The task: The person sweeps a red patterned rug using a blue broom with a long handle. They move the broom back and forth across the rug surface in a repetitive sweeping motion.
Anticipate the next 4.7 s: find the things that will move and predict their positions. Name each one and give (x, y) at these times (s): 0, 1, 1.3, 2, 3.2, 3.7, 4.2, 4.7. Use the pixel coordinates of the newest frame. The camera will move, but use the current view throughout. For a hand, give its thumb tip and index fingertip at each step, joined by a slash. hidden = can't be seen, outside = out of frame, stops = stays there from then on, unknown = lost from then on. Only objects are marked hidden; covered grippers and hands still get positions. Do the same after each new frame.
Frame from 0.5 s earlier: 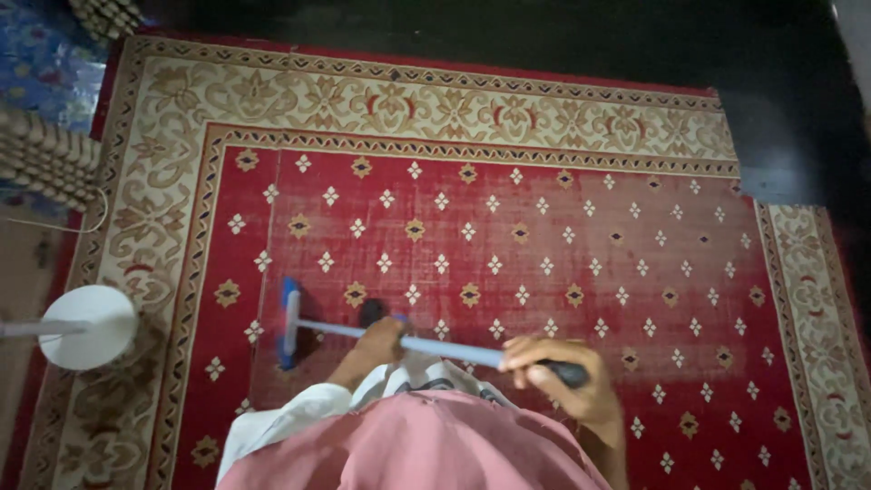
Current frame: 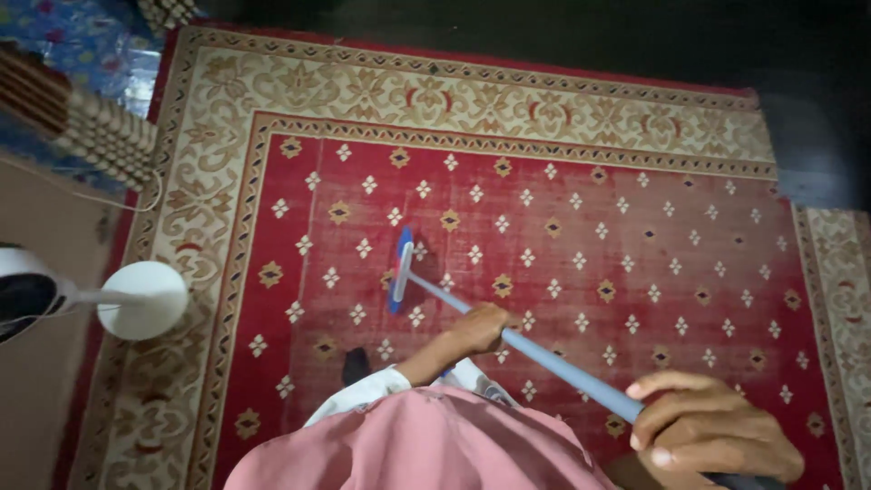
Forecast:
blue long-handled broom: (521, 344) (395, 340) (351, 294) (447, 184) (318, 61) (360, 64) (367, 115) (386, 177)
left hand: (499, 337)/(504, 337) (410, 330)/(408, 333) (358, 310)/(366, 303) (441, 214)/(445, 214) (326, 116)/(332, 118) (362, 123)/(373, 116) (363, 167)/(372, 163) (388, 219)/(391, 213)
right hand: (641, 453)/(662, 459) (462, 470)/(474, 470) (413, 296)/(398, 298) (556, 166)/(541, 165) outside outside (425, 52)/(410, 42) (455, 143)/(440, 136)

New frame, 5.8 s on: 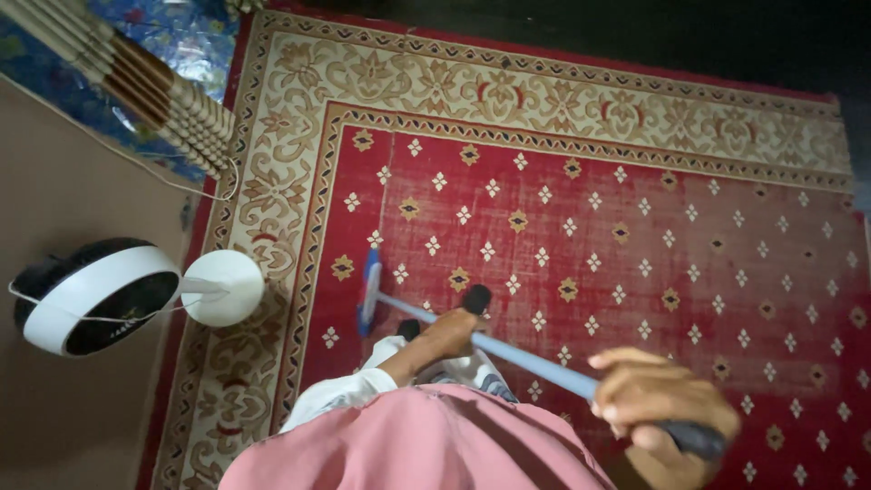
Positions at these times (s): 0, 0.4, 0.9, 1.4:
blue long-handled broom: (490, 344) (476, 364) (546, 356) (618, 327)
left hand: (466, 345)/(479, 342) (459, 351)/(466, 354) (518, 354)/(521, 351) (566, 322)/(568, 323)
right hand: (633, 434)/(616, 424) outside/(585, 488) (719, 462)/(700, 447) (860, 444)/(821, 429)

